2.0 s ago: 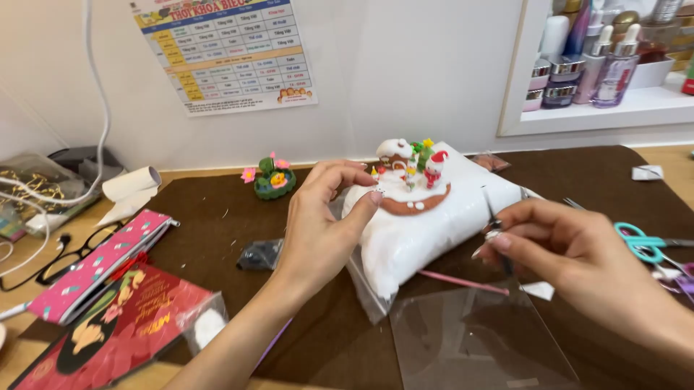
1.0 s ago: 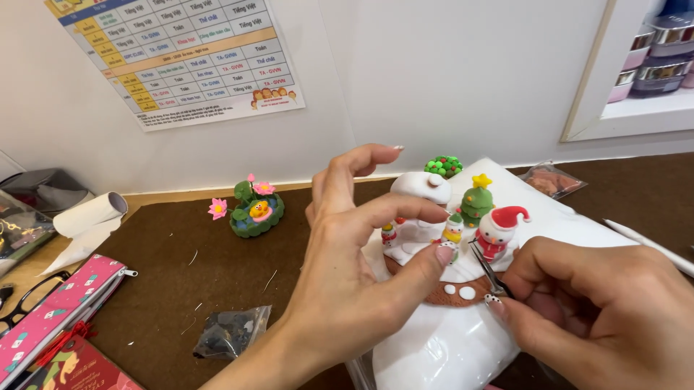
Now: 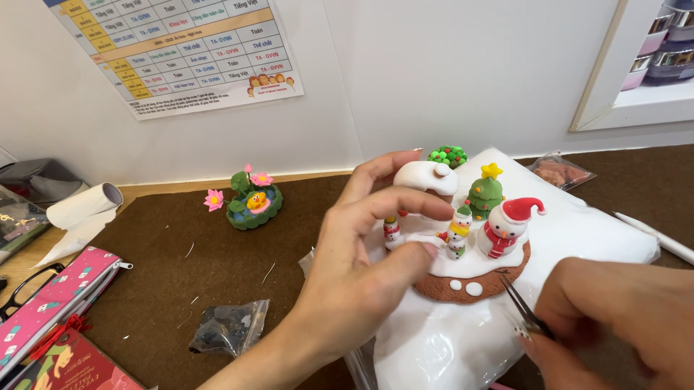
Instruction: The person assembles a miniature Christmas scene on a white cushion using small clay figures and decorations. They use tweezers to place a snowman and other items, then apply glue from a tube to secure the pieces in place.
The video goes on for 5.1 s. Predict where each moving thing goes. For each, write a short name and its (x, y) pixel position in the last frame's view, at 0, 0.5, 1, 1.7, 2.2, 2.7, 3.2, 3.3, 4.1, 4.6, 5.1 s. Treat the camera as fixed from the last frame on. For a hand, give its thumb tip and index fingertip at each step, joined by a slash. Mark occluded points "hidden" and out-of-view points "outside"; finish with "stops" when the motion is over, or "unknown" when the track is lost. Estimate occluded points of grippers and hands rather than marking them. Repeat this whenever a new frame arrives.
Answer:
metal tweezers: (527, 316) (515, 285) (511, 279) (508, 279) (505, 278) (509, 281) (510, 283) (511, 285) (512, 289) (514, 287) (515, 299)
tiny dark twig arm for the snowman: (504, 272) (481, 242) (476, 230) (478, 231) (475, 230) (477, 229) (477, 230) (477, 230) (481, 229) (482, 228) (478, 246)
left hand: (425, 249)/(451, 218) (429, 221)/(437, 206) (456, 247)/(460, 229) (450, 246)/(461, 226) (448, 245)/(459, 226) (454, 246)/(461, 219) (456, 244)/(462, 218) (457, 246)/(462, 219) (460, 247)/(463, 221) (460, 246)/(463, 220) (419, 235)/(427, 216)
right hand: (523, 333)/(570, 342) (525, 313)/(559, 323) (512, 300)/(547, 321) (512, 303)/(541, 317) (509, 303)/(544, 316) (509, 304)/(547, 318) (514, 304)/(543, 322) (513, 307)/(541, 326) (507, 297)/(511, 320) (509, 292)/(516, 318) (516, 317)/(491, 316)

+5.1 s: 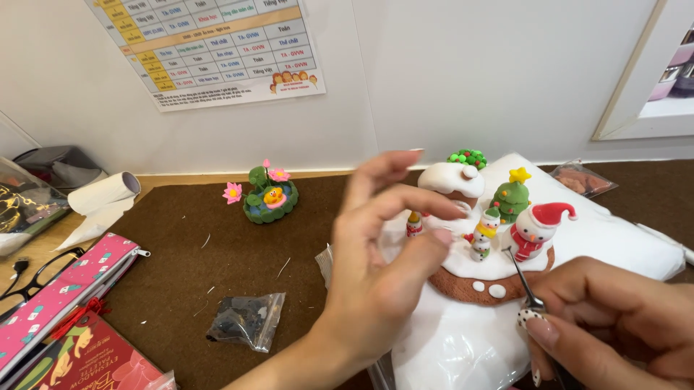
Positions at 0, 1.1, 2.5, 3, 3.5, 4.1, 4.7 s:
metal tweezers: (535, 305) (561, 302) (607, 273) (611, 276) stops
tiny dark twig arm for the snowman: (506, 249) (564, 274) (569, 251) (575, 255) (569, 250) (569, 254) (573, 258)
left hand: (445, 236)/(455, 217) (544, 295)/(542, 282) (557, 273)/(562, 259) (559, 276)/(563, 256) (554, 274)/(566, 258) (558, 275)/(561, 258) (560, 280)/(569, 261)
right hand: (536, 323)/(509, 321) (564, 332)/(544, 307) (607, 290)/(569, 265) (615, 293)/(578, 271) (619, 287)/(583, 258) (617, 289)/(584, 261) (628, 287)/(579, 277)

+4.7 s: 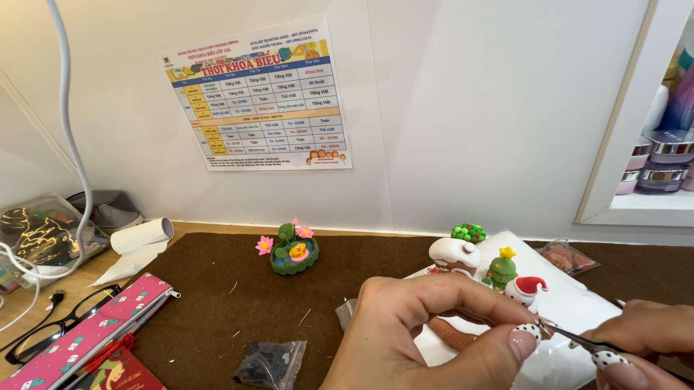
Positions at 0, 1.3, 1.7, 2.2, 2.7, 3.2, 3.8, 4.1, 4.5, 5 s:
metal tweezers: (596, 346) (635, 335) (612, 331) (607, 333) (608, 333) (609, 328) (615, 339) (615, 340) (587, 342) (561, 339)
tiny dark twig arm for the snowman: (540, 322) (537, 316) (543, 323) (548, 328) (546, 324) (540, 322) (547, 332) (547, 333) (527, 325) (497, 307)
left hand: (524, 334)/(533, 322) (523, 326)/(536, 321) (533, 334)/(537, 322) (537, 334)/(541, 322) (538, 340)/(539, 323) (525, 340)/(533, 320) (530, 349)/(540, 329) (528, 348)/(539, 326) (458, 291)/(459, 248) (464, 305)/(454, 261)
right hand: (609, 359)/(568, 347) (611, 315)/(629, 354) (628, 349)/(602, 302) (617, 354)/(602, 305) (615, 360)/(608, 304) (615, 348)/(579, 330) (622, 355)/(587, 340) (621, 354)/(589, 342) (593, 358)/(568, 347) (555, 350)/(541, 335)

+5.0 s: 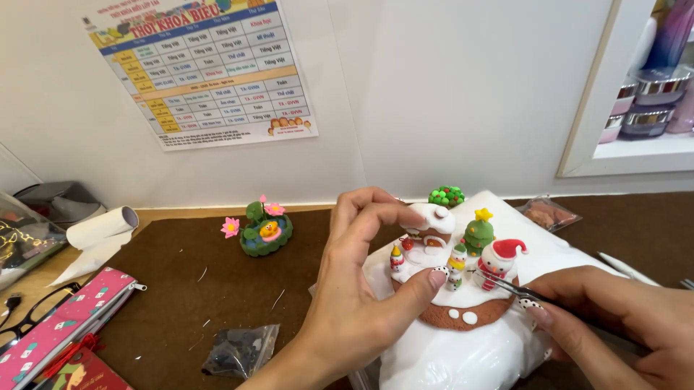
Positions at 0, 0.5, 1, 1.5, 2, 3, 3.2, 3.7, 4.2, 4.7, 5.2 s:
left hand: (436, 275)/(424, 227) (451, 284)/(452, 251) (454, 281)/(452, 255) (450, 280)/(452, 258) (450, 278)/(452, 258) (464, 279)/(455, 258) (462, 277)/(453, 255) (459, 275)/(453, 258) (461, 279)/(452, 258) stops

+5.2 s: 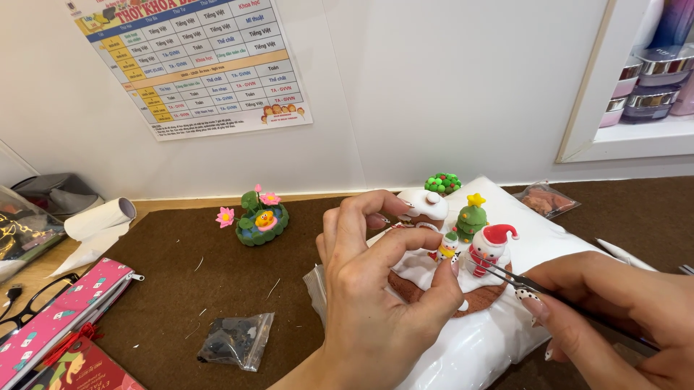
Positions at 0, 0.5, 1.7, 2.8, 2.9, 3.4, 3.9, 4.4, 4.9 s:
metal tweezers: (540, 289) (564, 278) (542, 310) (518, 281) (516, 279) (517, 278) (520, 281) (518, 318) (500, 294)
left hand: (451, 267)/(442, 246) (452, 269)/(436, 228) (452, 222)/(456, 237) (434, 256)/(462, 255) (436, 258)/(464, 256) (436, 258)/(466, 258) (441, 257)/(460, 260) (441, 264)/(455, 249) (455, 265)/(461, 260)
right hand: (535, 307)/(516, 291) (554, 295)/(543, 278) (529, 313)/(541, 303) (521, 291)/(538, 283) (522, 292)/(538, 281) (520, 290)/(537, 285) (522, 290)/(539, 283) (511, 336)/(532, 340) (496, 312)/(534, 345)

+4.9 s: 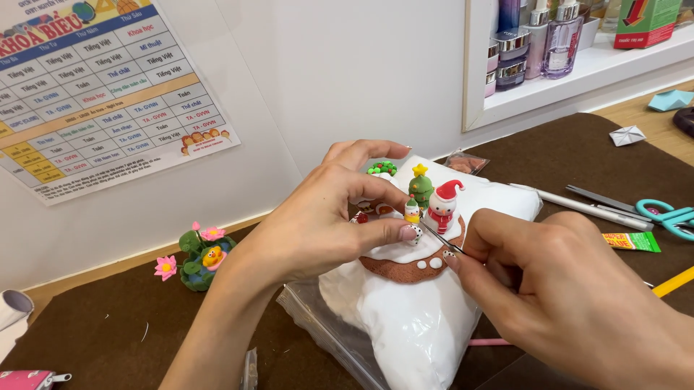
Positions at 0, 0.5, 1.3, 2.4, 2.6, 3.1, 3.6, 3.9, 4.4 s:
metal tweezers: (454, 248) (454, 245) (456, 249) (454, 249) (454, 251) (494, 254) (471, 234) stops
right hand: (456, 264)/(492, 280) (458, 262)/(492, 280) (455, 263)/(489, 276) (456, 263)/(484, 277) (452, 266)/(484, 280) (498, 264)/(510, 256) (476, 244)/(487, 232) stops

